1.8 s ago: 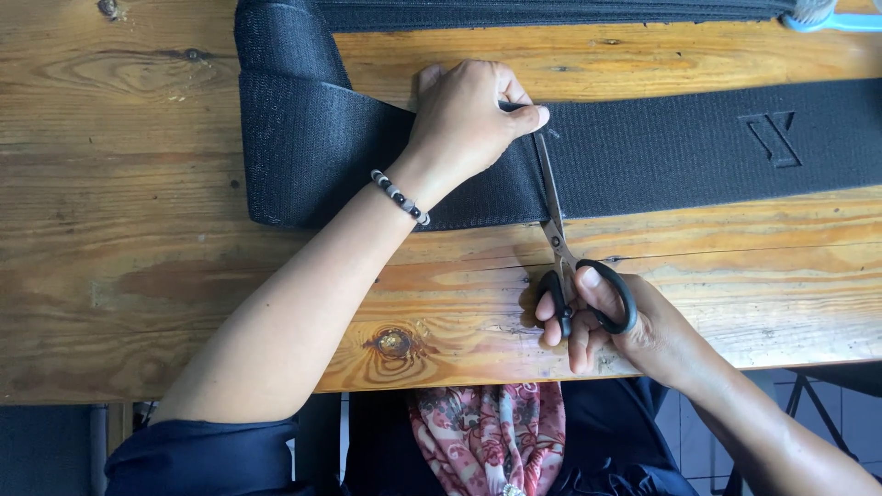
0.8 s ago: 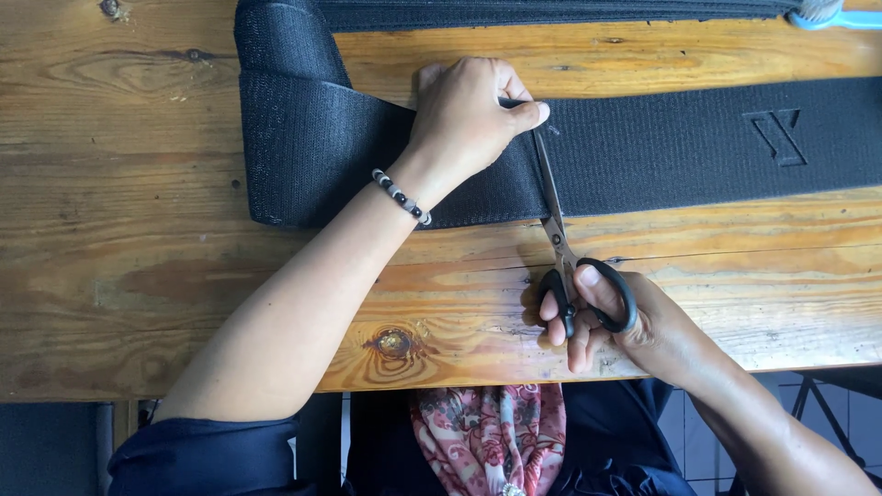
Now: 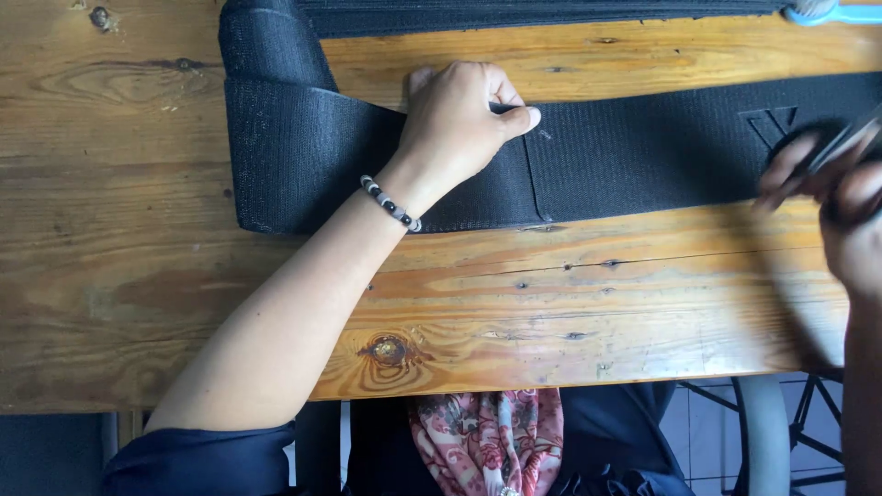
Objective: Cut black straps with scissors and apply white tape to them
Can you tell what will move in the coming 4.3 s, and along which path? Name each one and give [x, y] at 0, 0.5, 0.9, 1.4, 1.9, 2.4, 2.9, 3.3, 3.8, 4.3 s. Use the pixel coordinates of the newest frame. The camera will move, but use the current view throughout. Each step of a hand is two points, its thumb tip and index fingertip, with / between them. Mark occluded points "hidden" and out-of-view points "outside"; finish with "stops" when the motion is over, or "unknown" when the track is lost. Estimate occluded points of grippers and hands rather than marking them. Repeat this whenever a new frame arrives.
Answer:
black-handled scissors: [843, 142] [836, 77] [807, 121] [599, 296] [558, 237] [557, 232] [560, 232] [630, 297] [584, 259] [584, 259]
long black elastic strap: [572, 161] [564, 141] [561, 137] [566, 139] [569, 134] [570, 134] [569, 136] [561, 139] [469, 140] [440, 140]
tape roll with green core: hidden hidden hidden outside outside outside outside outside outside [864, 86]
left hand: [537, 115]/[519, 117] [530, 99]/[510, 104] [529, 96]/[511, 105] [532, 98]/[511, 106] [534, 93]/[511, 102] [534, 92]/[510, 101] [535, 91]/[510, 103] [525, 95]/[507, 99] [437, 97]/[426, 96] [397, 94]/[387, 95]
right hand: [851, 180]/[783, 188] [843, 96]/[776, 96] [807, 164]/[737, 183] [635, 324]/[583, 369] [582, 255]/[527, 303] [569, 249]/[531, 295] [568, 255]/[541, 300] [645, 325]/[661, 327] [703, 249]/[690, 190] outside

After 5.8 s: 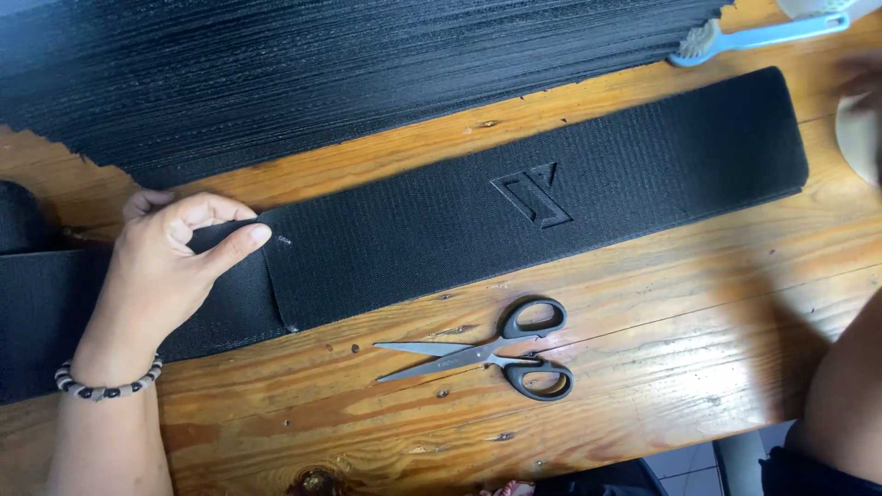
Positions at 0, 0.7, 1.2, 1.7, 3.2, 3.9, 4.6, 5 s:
long black elastic strap: [324, 259] [320, 264] [292, 262] [288, 264] [287, 266] [280, 264] [283, 260] [286, 256]
tape roll with green core: [863, 135] [875, 83] stops
left hand: [260, 231]/[253, 228] [257, 235]/[249, 228] [223, 233]/[214, 228] [216, 239]/[211, 229] [221, 240]/[210, 230] [213, 237]/[199, 224] [212, 234]/[199, 215] [223, 229]/[207, 218]
right hand: [828, 93]/[812, 82] [752, 134]/[785, 105] [755, 130]/[766, 116] [723, 150]/[752, 106] [769, 142]/[780, 108] [752, 139]/[763, 97] [752, 135]/[767, 78] [742, 136]/[769, 76]

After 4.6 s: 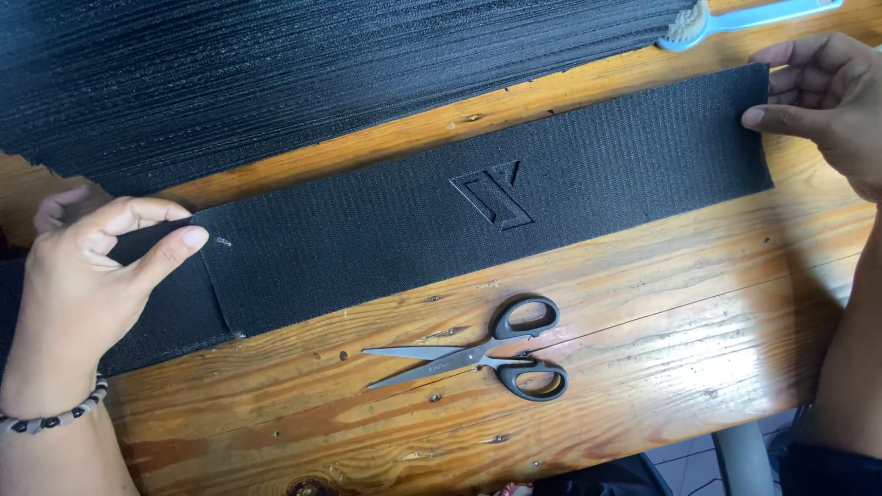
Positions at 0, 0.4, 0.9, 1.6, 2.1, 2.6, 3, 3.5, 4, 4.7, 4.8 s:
long black elastic strap: [267, 263] [270, 260] [274, 259] [279, 258] [282, 260] stops
left hand: [193, 238]/[179, 220] [205, 233]/[187, 223] [209, 233]/[192, 223] [210, 234]/[197, 220] [214, 235]/[199, 222] stops
right hand: [748, 120]/[763, 60] [738, 121]/[765, 58] [737, 119]/[757, 60] [746, 118]/[747, 64] [752, 121]/[734, 70] [751, 127]/[732, 77] [748, 127]/[737, 79] [750, 125]/[740, 81] [749, 126]/[732, 81] stops

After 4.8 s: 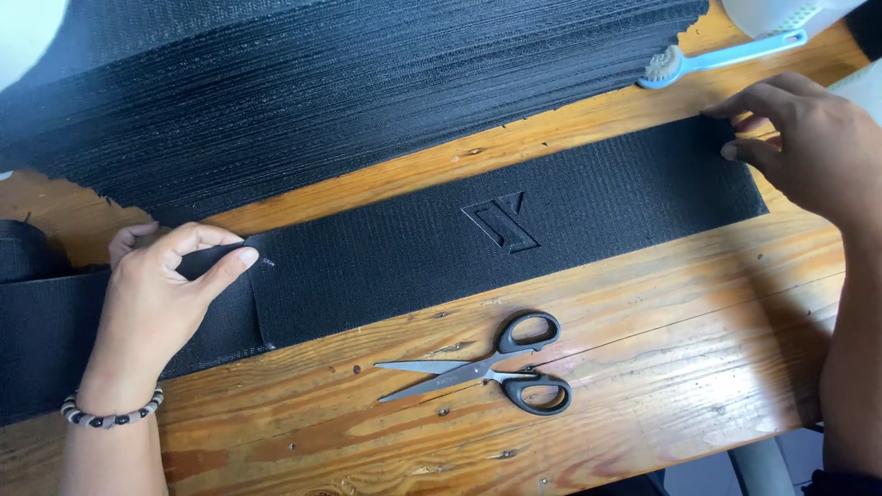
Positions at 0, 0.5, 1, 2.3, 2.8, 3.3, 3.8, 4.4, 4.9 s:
long black elastic strap: [307, 281] [312, 282] [311, 282] [346, 272] [342, 264] [283, 298] [236, 286] [239, 294] [238, 295]
left hand: [245, 260]/[236, 249] [251, 258]/[242, 248] [253, 258]/[243, 248] [284, 249]/[273, 248] [283, 246]/[268, 241] [556, 296]/[583, 203] [537, 298]/[580, 228] [580, 301]/[593, 219] [624, 280]/[668, 223]
right hand: [727, 145]/[714, 117] [735, 145]/[724, 120] [736, 148]/[729, 112] [773, 128]/[756, 90] [759, 135]/[752, 100] [708, 162]/[706, 136] [726, 143]/[706, 138] [673, 175]/[671, 166] [676, 170]/[669, 166]

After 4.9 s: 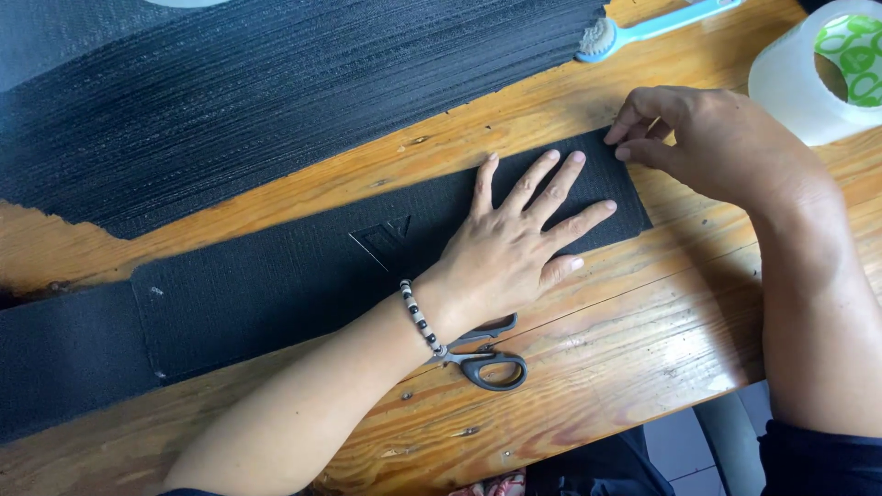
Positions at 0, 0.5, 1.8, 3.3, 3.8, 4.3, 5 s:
tape roll with green core: [824, 72] [824, 72] [824, 72] hidden [775, 71] [779, 80] [632, 155]
left hand: [580, 262]/[615, 204] [578, 258]/[615, 203] [583, 259]/[608, 198] [577, 254]/[610, 198] [576, 255]/[608, 197] [576, 254]/[609, 196] [578, 294]/[557, 119]
right hand: [625, 148]/[619, 145] [637, 138]/[614, 126] [617, 152]/[618, 130] unknown

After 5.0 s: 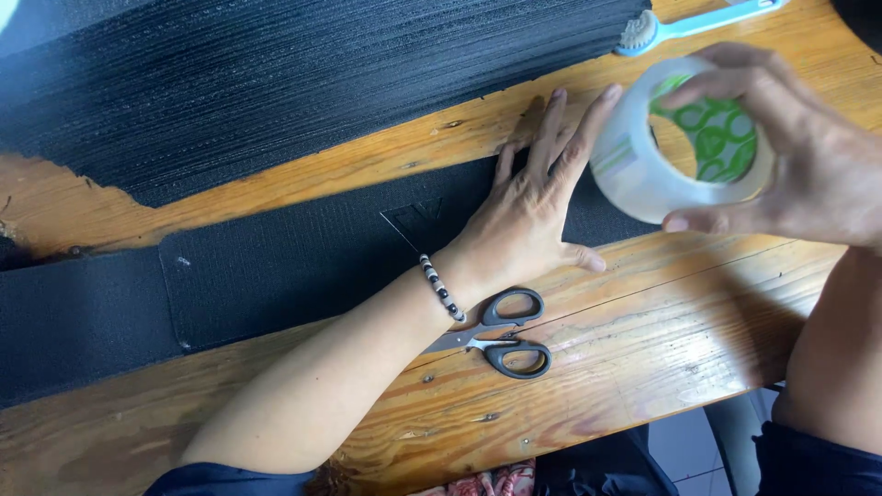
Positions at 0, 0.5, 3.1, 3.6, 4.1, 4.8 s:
tape roll with green core: [684, 141] [619, 171] [725, 134] stops
left hand: [602, 285]/[602, 105] [604, 293]/[599, 89] [433, 294]/[372, 181] [431, 293]/[379, 190] [441, 295]/[385, 190] [444, 304]/[385, 199]
right hand: [687, 233]/[678, 99] [625, 258]/[602, 152] unknown

